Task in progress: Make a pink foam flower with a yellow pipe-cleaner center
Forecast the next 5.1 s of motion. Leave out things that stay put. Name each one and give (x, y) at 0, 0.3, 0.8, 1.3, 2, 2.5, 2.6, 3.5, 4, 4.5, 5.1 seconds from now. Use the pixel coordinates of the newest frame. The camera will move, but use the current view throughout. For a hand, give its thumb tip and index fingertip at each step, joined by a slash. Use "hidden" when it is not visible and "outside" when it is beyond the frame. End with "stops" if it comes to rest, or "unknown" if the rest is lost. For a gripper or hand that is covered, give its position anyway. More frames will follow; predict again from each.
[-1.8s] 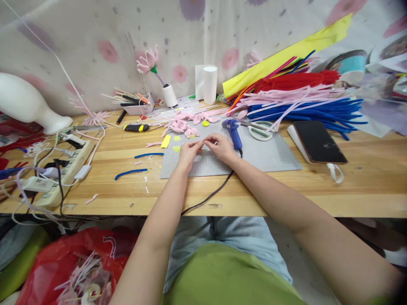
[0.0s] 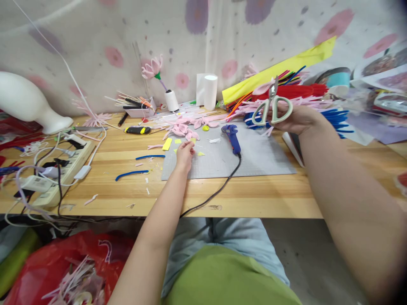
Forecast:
white-handled scissors: (272, 103) (283, 87) (215, 133) (212, 149) (201, 147) (201, 112) (202, 115) (209, 150) stops
small yellow foam piece: (193, 141) (193, 142) (189, 144) (187, 147) (177, 144) (183, 146) (184, 147) stops
left hand: (195, 142)/(191, 143) (193, 141)/(190, 142) (190, 140)/(187, 143) (185, 139)/(183, 141) (173, 141)/(172, 142) (181, 139)/(178, 141) (184, 139)/(181, 142) (187, 143)/(185, 142) stops
right hand: (273, 106)/(270, 117) (285, 91)/(265, 94) (212, 143)/(215, 134) (210, 156)/(214, 146) (198, 156)/(204, 147) (199, 123)/(205, 119) (199, 123)/(205, 119) (208, 154)/(212, 148) stops

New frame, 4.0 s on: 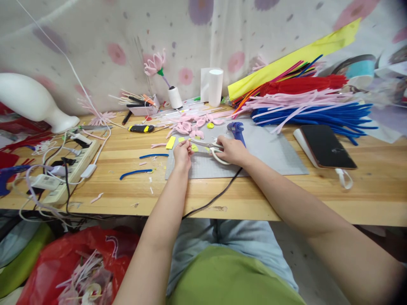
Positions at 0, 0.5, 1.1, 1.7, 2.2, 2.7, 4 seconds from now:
white-handled scissors: (214, 148) (213, 148) (213, 149) (212, 148) (213, 148) (213, 149) (211, 160)
small yellow foam piece: (191, 145) (190, 144) (191, 144) (191, 145) (192, 145) (191, 145) (173, 143)
left hand: (191, 140)/(189, 141) (190, 140)/(189, 141) (190, 141)/(189, 142) (191, 141)/(190, 142) (190, 140)/(190, 141) (190, 140)/(190, 140) (167, 138)/(167, 143)
right hand: (212, 152)/(217, 146) (212, 153)/(217, 146) (212, 153)/(217, 147) (211, 152)/(217, 146) (211, 152)/(217, 146) (211, 152)/(217, 146) (214, 164)/(210, 156)

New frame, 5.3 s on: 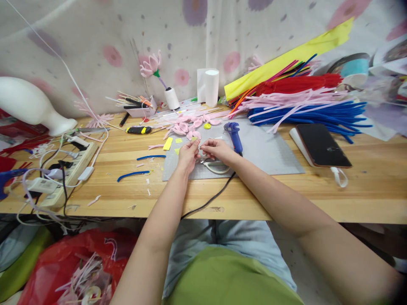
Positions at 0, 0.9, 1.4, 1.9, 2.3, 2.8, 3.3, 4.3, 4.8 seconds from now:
small yellow foam piece: (199, 147) (198, 146) (204, 147) (205, 147) (204, 148) (193, 143) (191, 145) (193, 142) (196, 143)
left hand: (202, 137)/(199, 144) (196, 134)/(196, 142) (202, 142)/(202, 143) (204, 145)/(204, 147) (205, 145)/(203, 147) (193, 141)/(193, 143) (189, 141)/(191, 146) (192, 142)/(192, 147) (196, 142)/(198, 151)
right hand: (198, 148)/(203, 149) (201, 148)/(203, 150) (204, 145)/(209, 148) (205, 143)/(210, 146) (208, 137)/(212, 140) (207, 139)/(212, 142) (206, 140)/(211, 143) (206, 143)/(210, 144) (207, 142)/(208, 140)

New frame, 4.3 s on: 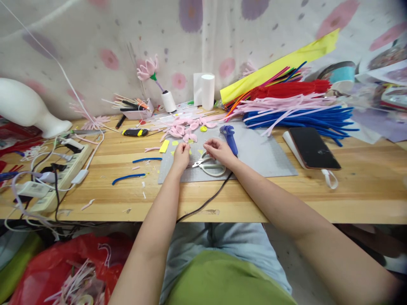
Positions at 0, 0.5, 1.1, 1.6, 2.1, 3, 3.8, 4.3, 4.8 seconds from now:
small yellow foam piece: (189, 145) (193, 146) (199, 151) (200, 151) (200, 152) (202, 150) (204, 151) (189, 144) (177, 144)
left hand: (188, 145)/(189, 149) (192, 144)/(194, 154) (192, 141)/(197, 154) (197, 148)/(196, 154) (197, 143)/(197, 154) (201, 150)/(200, 153) (206, 152)/(203, 153) (189, 145)/(188, 146) (178, 142)/(177, 143)
right hand: (202, 145)/(206, 147) (203, 145)/(204, 143) (200, 148)/(202, 151) (199, 148)/(202, 151) (200, 148)/(203, 150) (201, 147)/(204, 149) (202, 144)/(205, 147) (209, 159)/(206, 155) (221, 161)/(216, 155)

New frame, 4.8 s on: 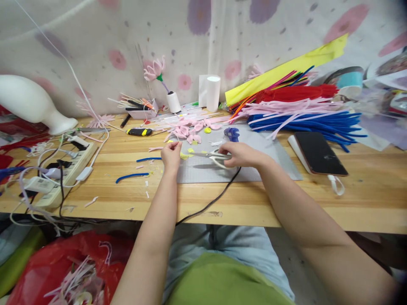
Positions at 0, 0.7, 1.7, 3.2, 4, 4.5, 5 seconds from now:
white-handled scissors: (214, 157) (219, 152) stops
small yellow foam piece: (181, 144) (195, 149) (196, 149) (198, 150) stops
left hand: (182, 142)/(181, 143) (197, 149)/(196, 150) (197, 148)/(196, 149) (200, 150)/(199, 151) stops
right hand: (225, 162)/(220, 156) (221, 156)/(226, 151) (221, 155)/(226, 151) (226, 155)/(230, 152) stops

